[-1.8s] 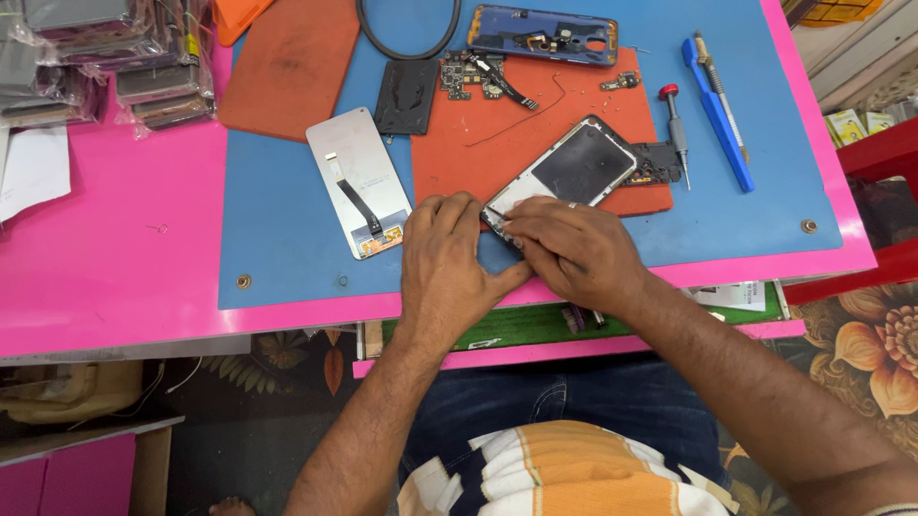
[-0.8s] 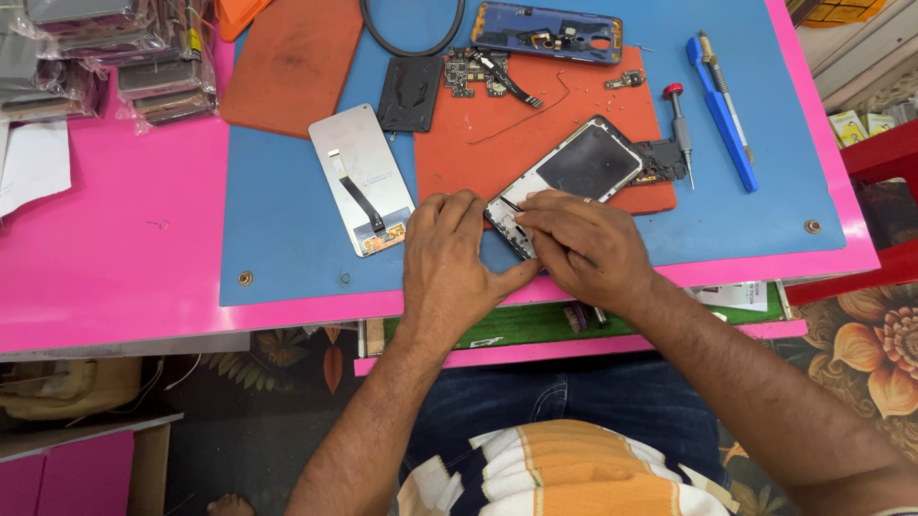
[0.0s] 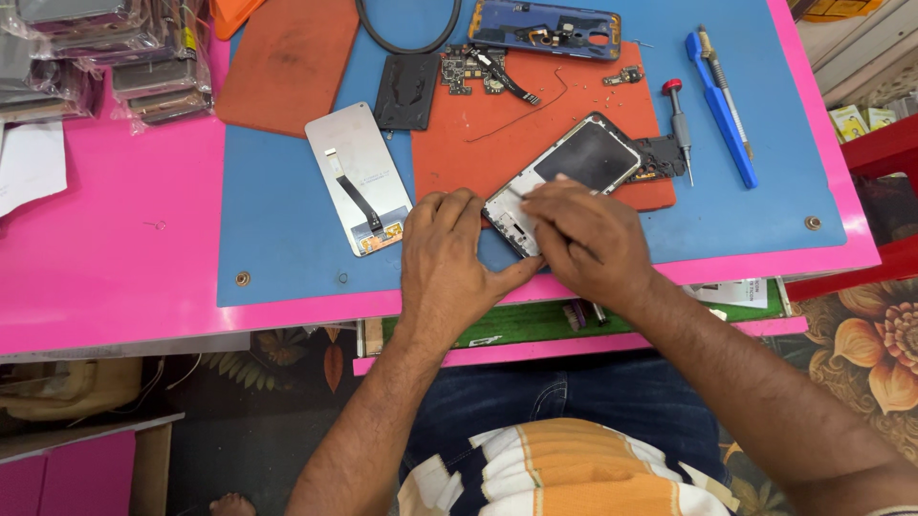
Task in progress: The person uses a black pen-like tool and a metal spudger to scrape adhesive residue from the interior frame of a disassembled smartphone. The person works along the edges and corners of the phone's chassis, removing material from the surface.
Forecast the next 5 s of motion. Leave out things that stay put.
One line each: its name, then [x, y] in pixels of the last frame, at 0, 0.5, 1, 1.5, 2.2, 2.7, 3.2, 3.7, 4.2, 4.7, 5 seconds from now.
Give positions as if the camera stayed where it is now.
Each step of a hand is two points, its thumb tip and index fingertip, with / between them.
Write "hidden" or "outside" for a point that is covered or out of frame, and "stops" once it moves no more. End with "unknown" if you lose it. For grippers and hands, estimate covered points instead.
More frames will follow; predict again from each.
smartphone chassis frame: [562, 181] [562, 182] [563, 183] [560, 184] [545, 179] [550, 180] [544, 171] [545, 177] [541, 173] [546, 176] [520, 171]
black pen-like tweezers: [562, 229] [576, 219] [591, 197] [603, 180] [664, 149] [628, 101] [676, 110] [673, 115] [609, 149] [579, 176] [664, 160]
left hand: [538, 262]/[479, 204] [538, 267]/[479, 205] [541, 267]/[480, 205] [542, 267]/[479, 203] [526, 259]/[461, 184] [496, 257]/[469, 178] [483, 230]/[448, 143] [468, 168]/[482, 150] [481, 175]/[488, 152] [494, 180]/[495, 182] [458, 164]/[466, 146]
right hand: [538, 216]/[531, 203] [555, 203]/[547, 192] [569, 183]/[563, 174] [579, 171]/[571, 165] [638, 130]/[631, 106] [554, 154]/[596, 100] [630, 128]/[646, 99] [648, 123]/[659, 79] [610, 146]/[577, 142] [553, 179]/[536, 167] [611, 147]/[606, 132]

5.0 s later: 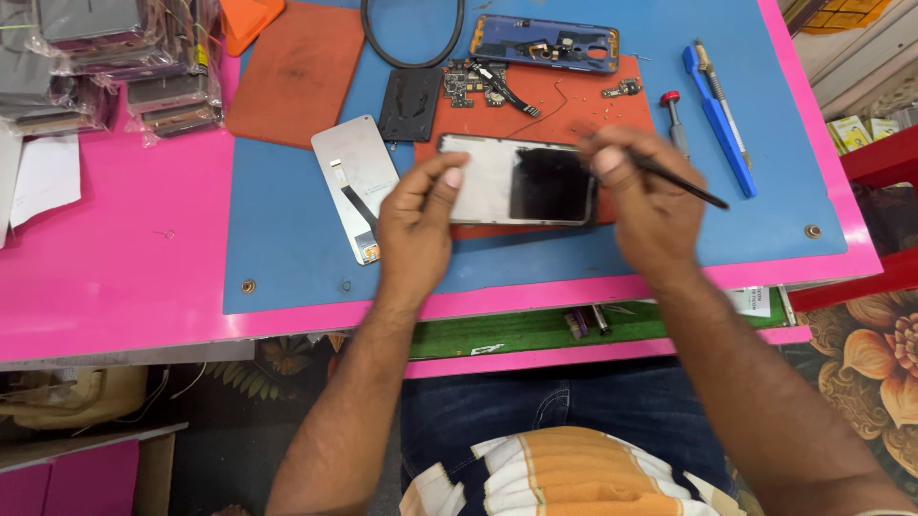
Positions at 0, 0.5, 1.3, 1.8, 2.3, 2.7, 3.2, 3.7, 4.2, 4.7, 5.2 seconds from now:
smartphone chassis frame: [516, 181] [490, 166] [542, 191] [545, 193] [550, 194] [549, 192] [549, 192] [548, 192] [554, 188] stops
black pen-like tweezers: [657, 169] [665, 166] [576, 167] [561, 179] [563, 185] [558, 195] [566, 187] [571, 178] [561, 174] [568, 171] [568, 173]
black plastic motherboard cover: [644, 170] [642, 160] [665, 156] stops
left hand: [457, 174]/[465, 157] [421, 139]/[417, 109] [478, 162]/[495, 139] [480, 165]/[498, 140] [483, 164]/[499, 141] [484, 164]/[498, 140] [481, 164]/[495, 140] [481, 162]/[497, 141] [487, 172]/[501, 147] stops
right hand: [605, 156]/[600, 142] [619, 176]/[632, 152] [538, 160]/[536, 140] [522, 165]/[519, 147] [520, 167]/[516, 150] [524, 163]/[520, 152] [531, 163]/[530, 151] [531, 160]/[530, 146] [532, 164]/[536, 147] [527, 163]/[533, 155] [525, 168]/[528, 157]

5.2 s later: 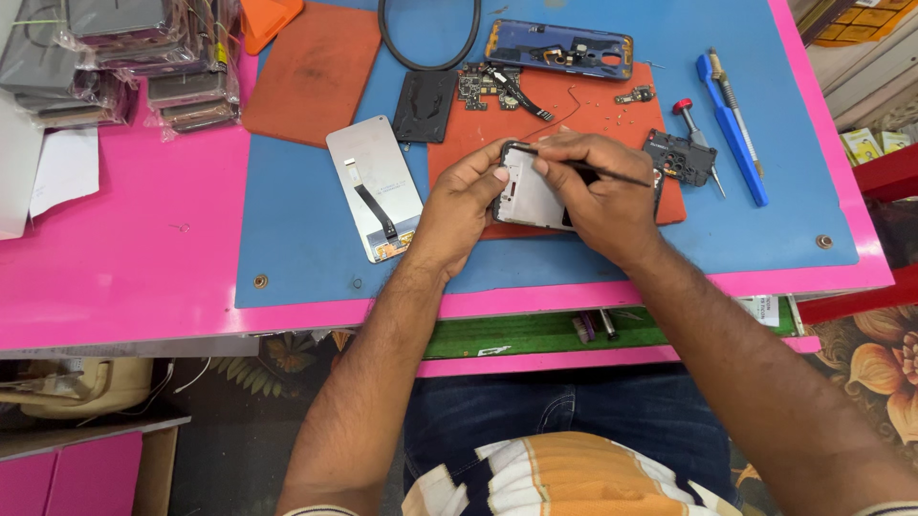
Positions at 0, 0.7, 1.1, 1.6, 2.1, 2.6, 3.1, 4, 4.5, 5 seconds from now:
smartphone chassis frame: [569, 192] [571, 191] [567, 179] [566, 181] [563, 189] [565, 194] [561, 183] [530, 136] [489, 161] [490, 158]
black pen-like tweezers: [585, 168] [588, 170] [789, 81] [764, 126] [756, 144] stops
metal spudger: [734, 112] [734, 112] [734, 112] [734, 112] [754, 123] [833, 62] [729, 249] [683, 174] [659, 249] [658, 256]
left hand: [504, 171]/[520, 144] [505, 171]/[521, 145] [492, 164]/[504, 140] [490, 163]/[504, 141] [489, 170]/[502, 146] [489, 172]/[503, 150] [484, 166]/[497, 141] [456, 135]/[488, 114] [531, 182]/[545, 161] [533, 178]/[550, 155]
right hand: [538, 166]/[541, 155] [542, 169]/[545, 157] [767, 77]/[740, 94] [768, 123]/[788, 120] [721, 80]/[739, 65] outside [731, 220]/[753, 207] [614, 144]/[631, 124] [628, 215]/[628, 193] [618, 226]/[622, 213]

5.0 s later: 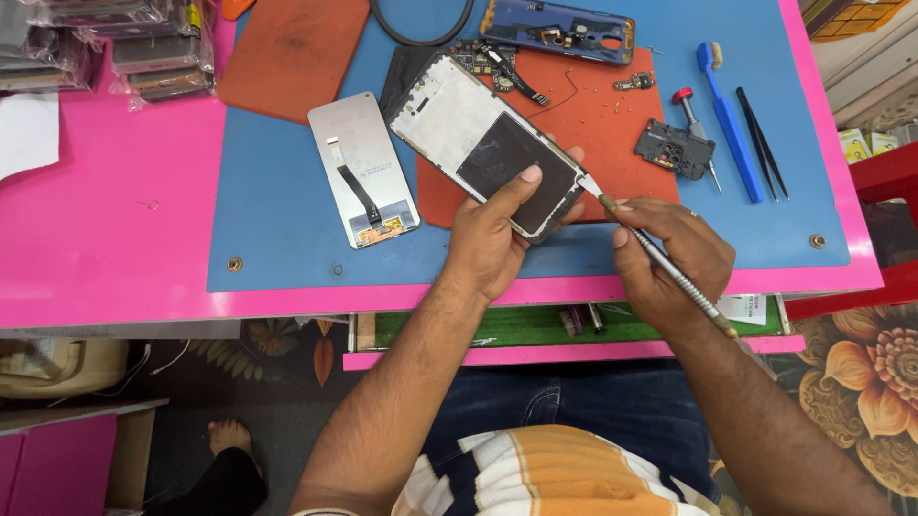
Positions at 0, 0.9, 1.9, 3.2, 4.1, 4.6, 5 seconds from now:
smartphone chassis frame: [488, 146] [499, 152] [495, 151] [503, 155] [509, 157] stops
left hand: [532, 170]/[550, 145] [541, 176]/[557, 161] [538, 174]/[554, 157] [544, 180]/[565, 167] [547, 183]/[565, 170] [549, 182]/[570, 172] [552, 186]/[572, 175]

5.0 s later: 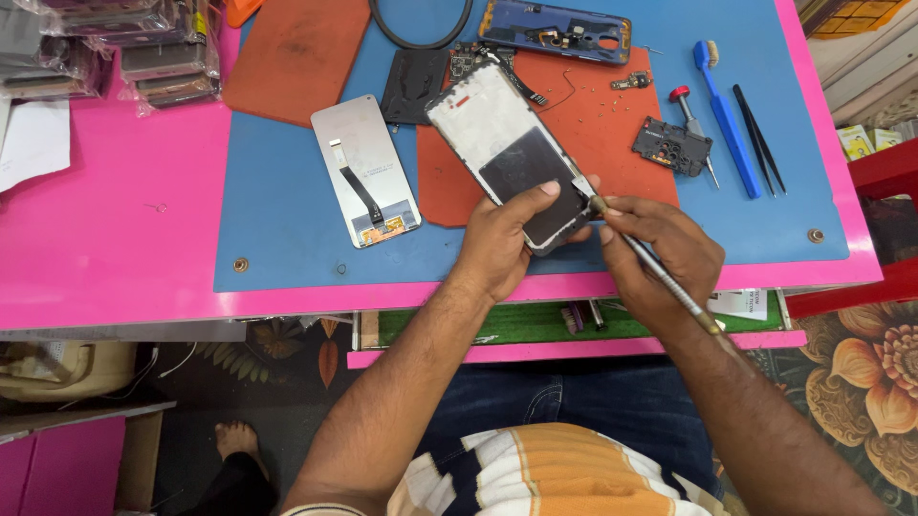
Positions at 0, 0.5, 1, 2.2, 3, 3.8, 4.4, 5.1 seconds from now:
smartphone chassis frame: [511, 155] [513, 155] [512, 157] [514, 158] [509, 156] [511, 157] [513, 155] [514, 178]
metal spudger: [657, 268] [656, 265] [649, 258] [644, 251] [636, 246] [657, 243] [665, 247] [680, 214]
left hand: [551, 186]/[571, 175] [548, 187]/[569, 178] [549, 189]/[568, 181] [556, 190]/[565, 182] [551, 188]/[562, 180] [555, 191]/[570, 184] [563, 191]/[579, 190] [514, 168]/[523, 152]
right hand: [604, 224]/[609, 214] [604, 221]/[607, 208] [596, 212]/[602, 201] [595, 206]/[602, 194] [587, 201]/[593, 190] [598, 209]/[608, 195] [609, 212]/[619, 198] [611, 186]/[622, 169]

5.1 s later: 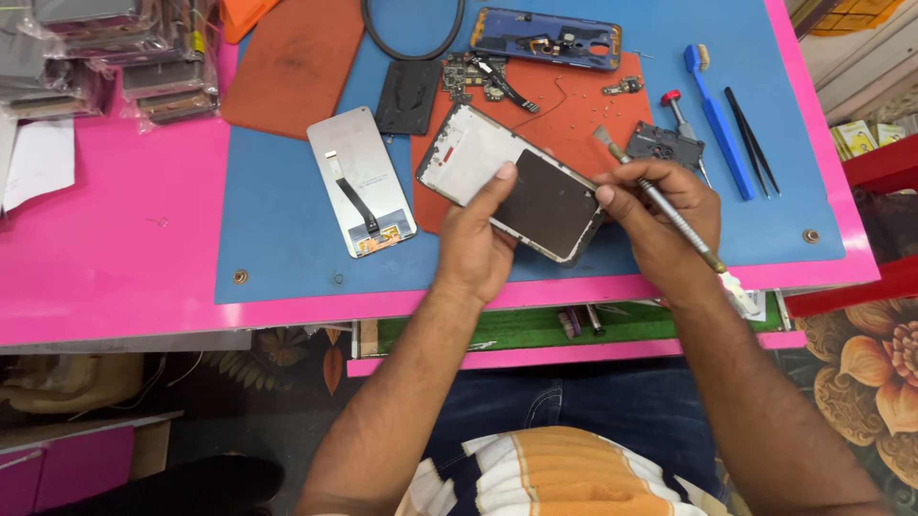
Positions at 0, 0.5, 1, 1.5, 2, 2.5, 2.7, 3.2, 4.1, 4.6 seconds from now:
smartphone chassis frame: [509, 183] [516, 188] [516, 189] [517, 189] [517, 190] [520, 196] [525, 199] stops
metal spudger: [674, 215] [659, 258] [652, 258] [650, 258] [648, 250] [647, 247] [637, 238] [639, 240] stops
left hand: [508, 174]/[518, 157] [506, 176]/[514, 159] [507, 176]/[517, 156] [507, 176]/[517, 159] [511, 178]/[514, 160] [517, 182]/[527, 163] [523, 185]/[532, 166] stops
right hand: [606, 189]/[616, 172] [610, 224]/[612, 205] [605, 224]/[605, 209] [603, 224]/[604, 209] [599, 219]/[599, 201] [595, 217]/[596, 200] stops

